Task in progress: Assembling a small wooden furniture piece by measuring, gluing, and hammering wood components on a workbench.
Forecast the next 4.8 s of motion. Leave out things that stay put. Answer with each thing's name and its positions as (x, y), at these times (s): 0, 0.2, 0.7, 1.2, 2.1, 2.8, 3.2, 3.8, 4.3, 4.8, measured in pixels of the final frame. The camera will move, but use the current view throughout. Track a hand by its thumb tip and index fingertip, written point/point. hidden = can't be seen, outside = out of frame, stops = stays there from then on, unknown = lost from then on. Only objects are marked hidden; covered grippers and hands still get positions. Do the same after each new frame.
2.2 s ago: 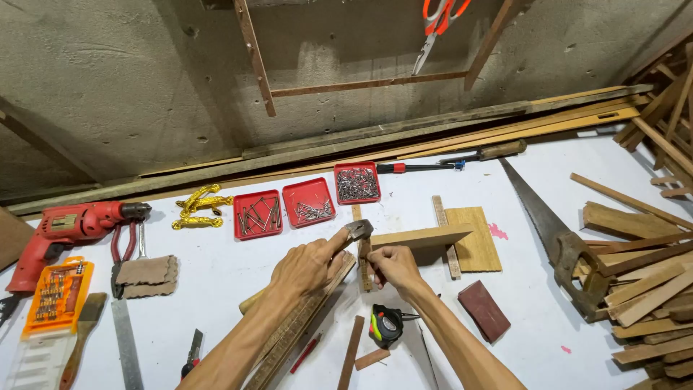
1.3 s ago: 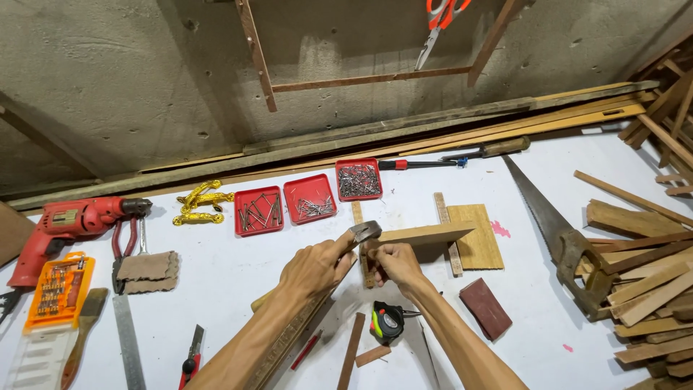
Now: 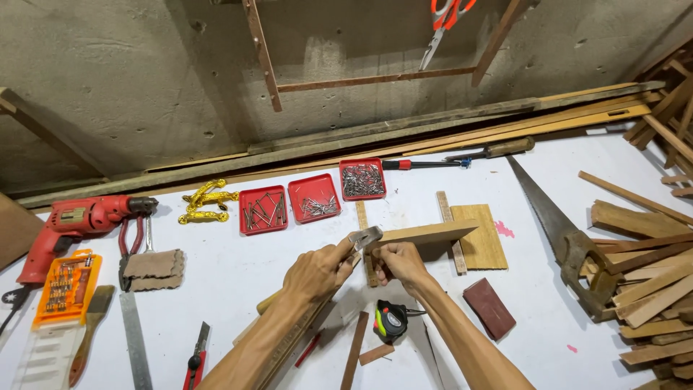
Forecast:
claw hammer with wooden handle: (327, 263) (330, 257) (327, 262) (299, 290) (303, 297) (303, 297) (303, 297) (303, 297) (310, 299) (298, 299)
wooden board assembly with legs: (422, 234) (425, 232) (423, 232) (421, 233) (409, 229) (415, 241) (418, 243) (415, 243) (441, 245) (432, 249)
left hand: (350, 263)/(356, 238) (350, 260)/(352, 238) (353, 254)/(357, 235) (328, 285)/(320, 273) (389, 238)/(374, 226) (388, 265)/(380, 249) (399, 271)/(383, 252) (381, 255)/(374, 248) (358, 302)/(352, 304) (363, 360)/(350, 352)
right hand: (376, 248)/(374, 263) (377, 248)/(376, 261) (377, 246)/(373, 261) (374, 248)/(373, 259) (446, 231)/(450, 212) (470, 220)/(472, 240) (467, 235)/(467, 207) (468, 235)/(466, 220) (404, 268)/(404, 260) (372, 354)/(370, 346)

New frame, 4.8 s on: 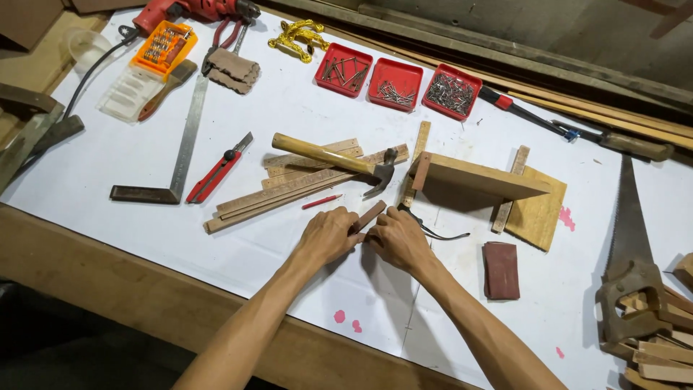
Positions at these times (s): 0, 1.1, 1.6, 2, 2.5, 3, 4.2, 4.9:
claw hammer with wooden handle: (336, 160) (337, 171) (300, 231) (329, 218) (352, 204) (358, 207) (357, 209) (329, 223)
long dark wood strip: (352, 227) (316, 287) stops
left hand: (361, 241)/(354, 230) (369, 198)/(360, 181) (345, 242)/(331, 231) (344, 230)/(335, 225) (365, 229)/(357, 216) (366, 231)/(361, 219) (366, 230)/(363, 218) (339, 236)/(337, 235)
right hand: (372, 243)/(373, 237) (372, 251)/(374, 241) (390, 274)/(398, 275) (386, 266)/(391, 266) (383, 246)/(379, 239) (381, 240)/(381, 230) (371, 232)/(372, 230) (373, 236)/(373, 234)

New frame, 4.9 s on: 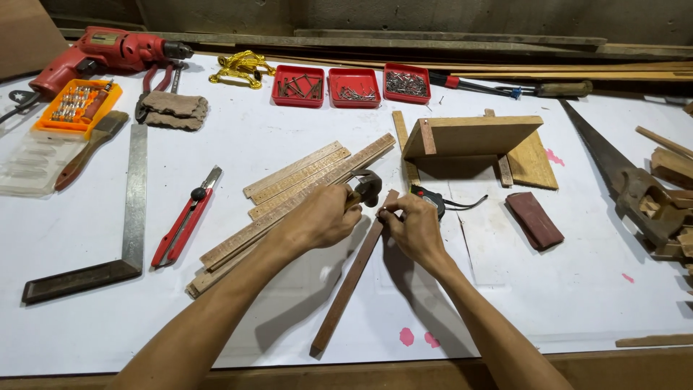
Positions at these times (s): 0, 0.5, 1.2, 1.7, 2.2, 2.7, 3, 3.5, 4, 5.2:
claw hammer with wooden handle: (338, 206) (346, 215) (338, 207) (334, 204) (340, 210) (346, 212) (347, 213) (351, 208) (348, 196) (310, 228)
left hand: (355, 212)/(351, 217) (369, 208)/(360, 210) (358, 212)/(353, 216) (352, 208)/(350, 203) (353, 212)/(357, 190) (360, 219)/(362, 192) (360, 217)/(358, 206) (362, 216)/(362, 192) (367, 198)/(374, 167) (338, 226)/(336, 210)
right hand: (383, 213)/(383, 213) (384, 211)/(383, 209) (393, 226)/(386, 213) (388, 226)/(384, 215) (390, 229)/(381, 216) (389, 229)/(387, 223) (388, 227)/(384, 219) stops

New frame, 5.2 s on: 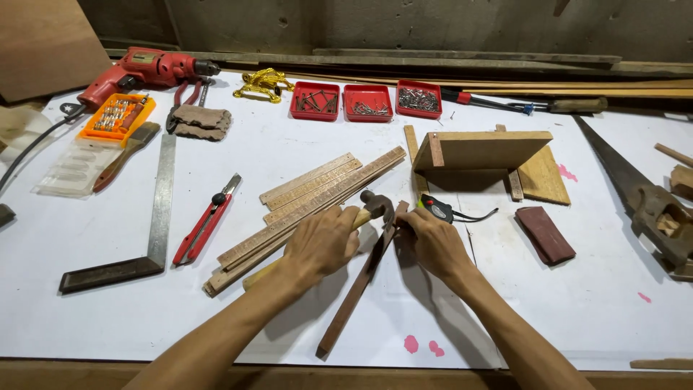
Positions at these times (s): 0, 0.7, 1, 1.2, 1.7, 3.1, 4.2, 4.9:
wooden board assembly with legs: (481, 151) (481, 151) (481, 151) (481, 151) (481, 151) (481, 151) (468, 141) (467, 143)
short reddish wood strip: (398, 221) (396, 230) (450, 224) (469, 220) (493, 171) (534, 133) (512, 126) (527, 153)
left hand: (351, 236)/(350, 220) (398, 235)/(387, 235) (450, 234)/(444, 231) (467, 218)/(457, 216) (490, 171)/(482, 171) (532, 125)/(528, 123) (515, 120)/(510, 121) (533, 135)/(526, 132)
right hand: (401, 234)/(401, 217) (431, 242)/(423, 227) (460, 250)/(451, 230) (476, 241)/(470, 219) (494, 186)/(493, 169) (554, 140)/(551, 119) (505, 196)/(495, 152) (526, 150)/(516, 137)

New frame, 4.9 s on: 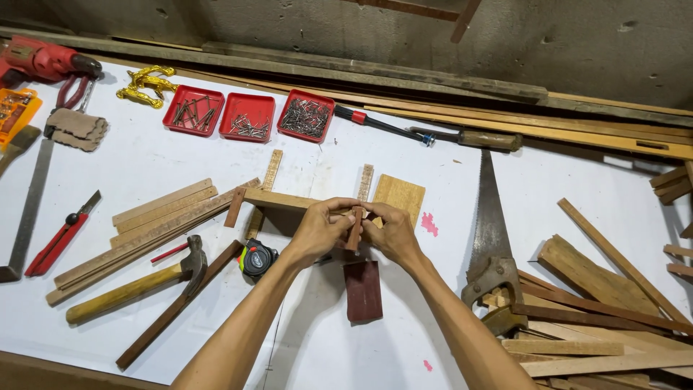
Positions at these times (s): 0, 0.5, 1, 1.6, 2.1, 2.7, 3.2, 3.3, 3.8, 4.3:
left hand: (354, 216)/(361, 205) (356, 219)/(361, 207) (361, 217)/(364, 207) (360, 214)/(363, 204) (358, 215)/(362, 210) (360, 211)/(360, 206) (355, 214)/(356, 216) (357, 214)/(346, 219) (352, 213)/(353, 212) (348, 213)/(352, 210)
right hand: (361, 221)/(359, 204) (374, 223)/(363, 207) (365, 212)/(361, 210) (371, 211)/(365, 203) (361, 218)/(360, 208) stops

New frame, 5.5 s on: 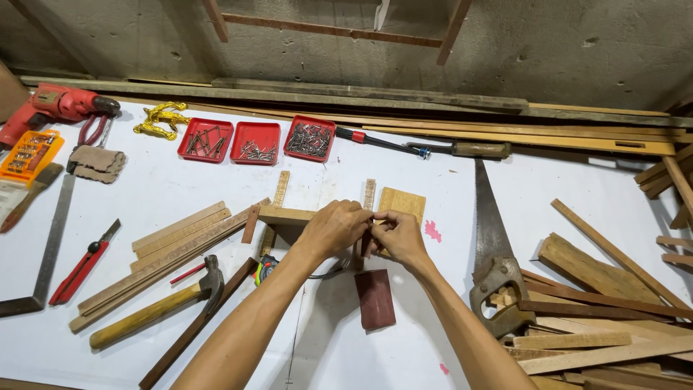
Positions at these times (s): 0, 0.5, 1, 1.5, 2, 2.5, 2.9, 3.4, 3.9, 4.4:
claw hammer with wooden handle: (160, 310) (160, 310) (160, 310) (160, 310) (139, 313) (144, 315) (139, 278) (266, 266) (327, 295) (342, 296)
short reddish wood strip: (366, 241) (366, 239) (385, 261) (387, 259) (393, 257) stops
left hand: (365, 223)/(372, 215) (364, 224)/(368, 217) (365, 255)/(367, 250) (335, 268)/(333, 265) (193, 282)/(191, 280) (165, 308)/(164, 293) (158, 286)/(158, 267) (303, 288)/(293, 273) (364, 299)/(363, 283) (362, 303)/(351, 298)
right hand: (372, 226)/(370, 221) (371, 226)/(371, 214) (389, 253)/(392, 243) (389, 246)/(394, 234) (224, 280)/(225, 271) (182, 296)/(179, 281) (170, 282)/(177, 267) (311, 287)/(318, 266) (390, 309)/(387, 288) (409, 278)/(408, 271)

